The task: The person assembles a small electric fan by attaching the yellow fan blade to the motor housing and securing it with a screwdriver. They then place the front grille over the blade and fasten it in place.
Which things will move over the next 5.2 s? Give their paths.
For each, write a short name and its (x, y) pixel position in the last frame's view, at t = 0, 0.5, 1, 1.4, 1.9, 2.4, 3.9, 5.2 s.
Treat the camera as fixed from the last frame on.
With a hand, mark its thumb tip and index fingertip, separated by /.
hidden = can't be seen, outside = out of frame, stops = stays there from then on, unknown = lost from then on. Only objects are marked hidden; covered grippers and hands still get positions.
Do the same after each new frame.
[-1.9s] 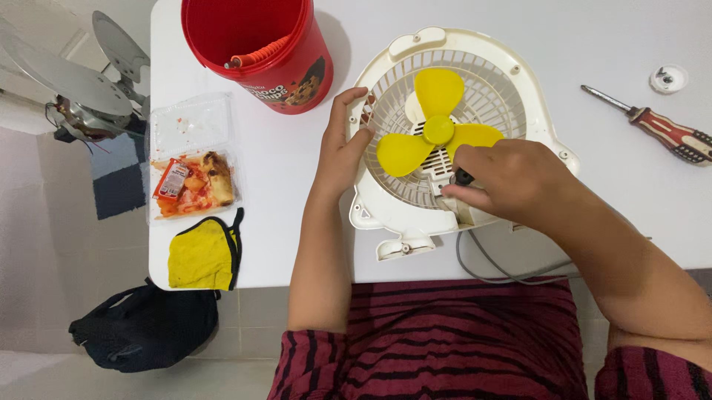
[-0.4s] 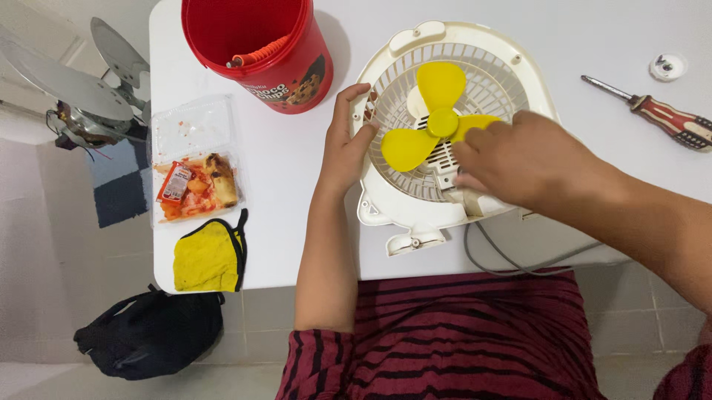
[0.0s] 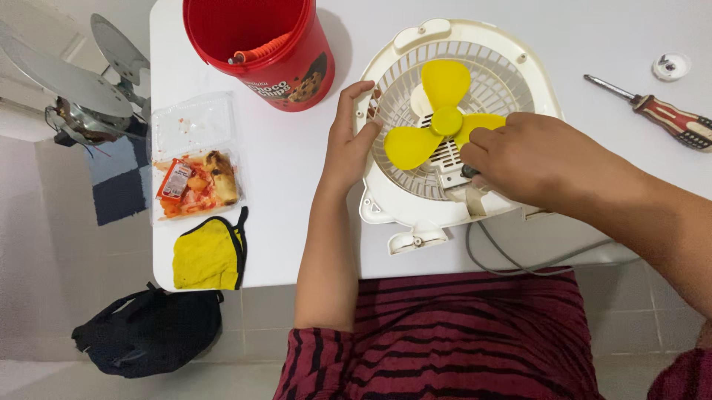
left hand: (377, 126)/(372, 83) (377, 125)/(372, 84) (377, 125)/(371, 84) (374, 125)/(370, 86) (377, 124)/(371, 84) (375, 123)/(370, 87) (373, 137)/(362, 108) (369, 139)/(360, 115)
right hand: (487, 180)/(477, 160) (468, 180)/(486, 161) (491, 174)/(483, 171) (484, 169)/(485, 163) (491, 167)/(487, 162) (495, 170)/(499, 170) (490, 160)/(495, 160) (482, 164)/(488, 164)

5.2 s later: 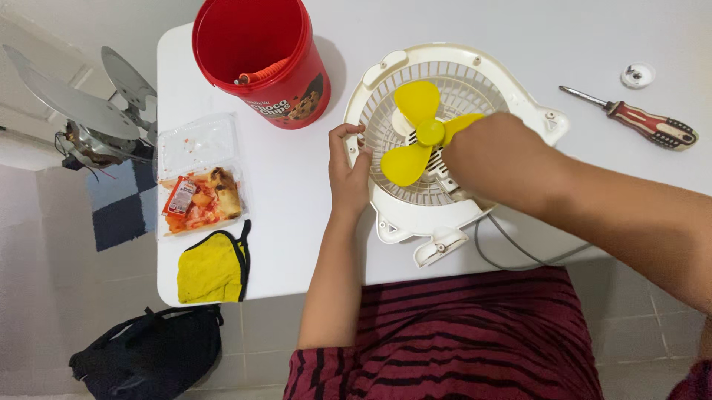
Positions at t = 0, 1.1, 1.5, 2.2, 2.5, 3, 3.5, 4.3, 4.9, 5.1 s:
white fan housing with yellow blade: (438, 137) (454, 129) (454, 129) (443, 137) stops
black and yellow screwdriver: hidden (522, 200) (597, 201) (641, 150) (656, 125) (512, 139) (506, 144) (489, 140) (489, 145) (488, 147)
left hand: (368, 152)/(358, 130) (471, 216)/(470, 205) (412, 204)/(419, 198) (420, 229)/(418, 203) (445, 232)/(445, 211) (442, 227)/(444, 213) (446, 226)/(444, 214) (445, 217)/(446, 215) (437, 218)/(448, 211) (437, 218)/(447, 209)
right hand: (474, 171)/(480, 171) (531, 209)/(526, 188) (619, 207)/(599, 196) (664, 157)/(655, 147) (669, 138)/(672, 131) (505, 149)/(516, 133) (499, 154)/(506, 137) (518, 153)/(492, 146) (479, 161)/(508, 143) (480, 163)/(505, 131)

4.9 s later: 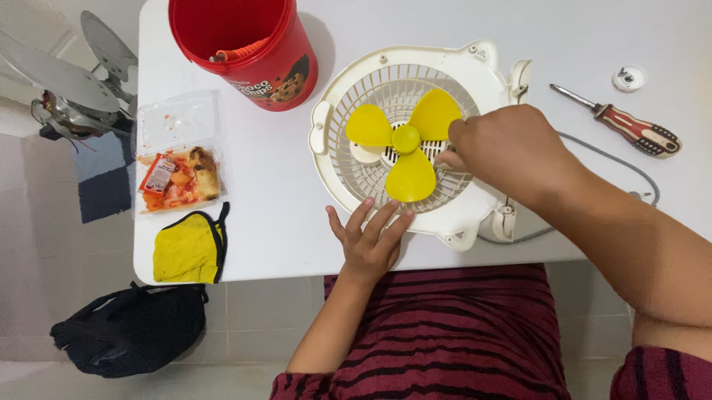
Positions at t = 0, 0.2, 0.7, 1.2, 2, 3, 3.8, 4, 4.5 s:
left hand: (402, 218)/(411, 212) (402, 218)/(409, 210) (399, 217)/(406, 207) (408, 227)/(405, 207) (408, 223)/(411, 211) (413, 222)/(414, 217) stops
right hand: (442, 164)/(474, 147) (444, 166)/(471, 134) (455, 160)/(461, 138) (454, 155)/(439, 132) (459, 159)/(452, 139) (454, 161)/(453, 141) (469, 157)/(472, 135) (467, 160)/(473, 134) (470, 158)/(478, 134)

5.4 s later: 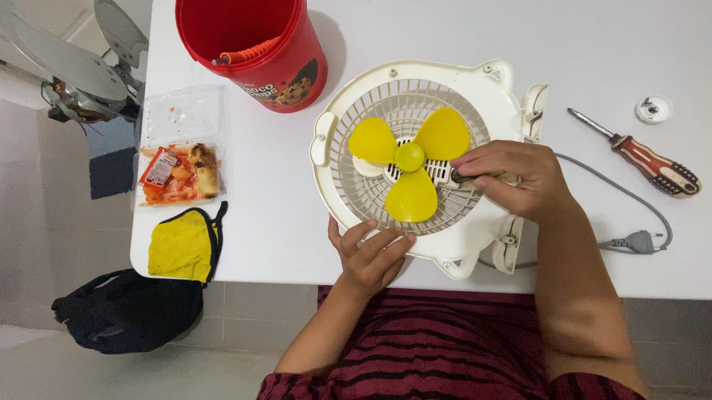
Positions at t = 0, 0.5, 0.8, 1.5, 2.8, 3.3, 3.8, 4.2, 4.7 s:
right hand: (475, 181)/(470, 168) (466, 188)/(474, 170) (470, 182)/(473, 162) (475, 179)/(482, 159) (465, 182)/(486, 162) (481, 176)/(459, 162) (462, 188)/(471, 163) (466, 187)/(463, 157) (474, 181)/(464, 161)

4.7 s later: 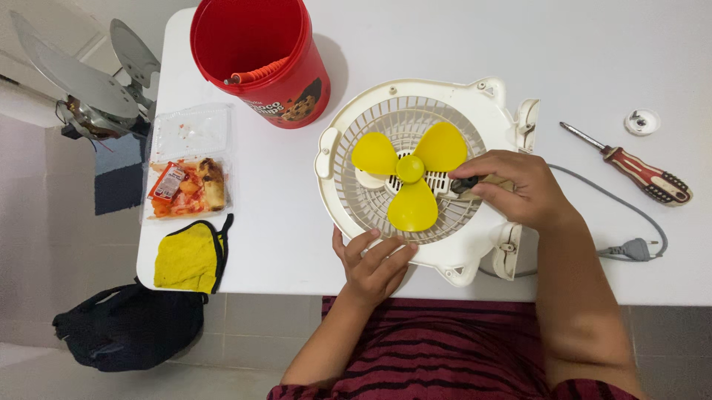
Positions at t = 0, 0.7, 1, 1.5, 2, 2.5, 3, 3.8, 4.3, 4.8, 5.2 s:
right hand: (472, 191)/(462, 172) (471, 190)/(468, 174) (475, 189)/(465, 171) (471, 195)/(473, 172) (460, 200)/(480, 172) (467, 199)/(453, 177) (447, 190)/(471, 176) (452, 196)/(476, 178) (473, 190)/(473, 178) (475, 196)/(454, 174) (477, 185)/(471, 179)

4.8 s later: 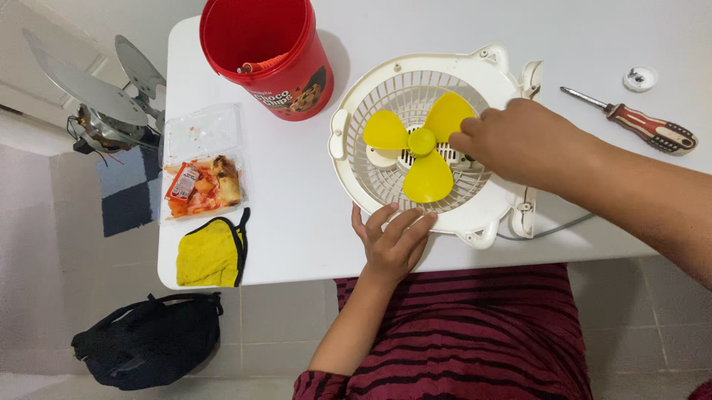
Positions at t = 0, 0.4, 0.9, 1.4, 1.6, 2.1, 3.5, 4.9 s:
right hand: (487, 161)/(465, 142) (487, 151)/(481, 146) (484, 150)/(471, 139) (493, 149)/(499, 147) (488, 148)/(496, 150) (486, 143)/(489, 140) (489, 148)/(482, 142) (482, 149)/(484, 145)

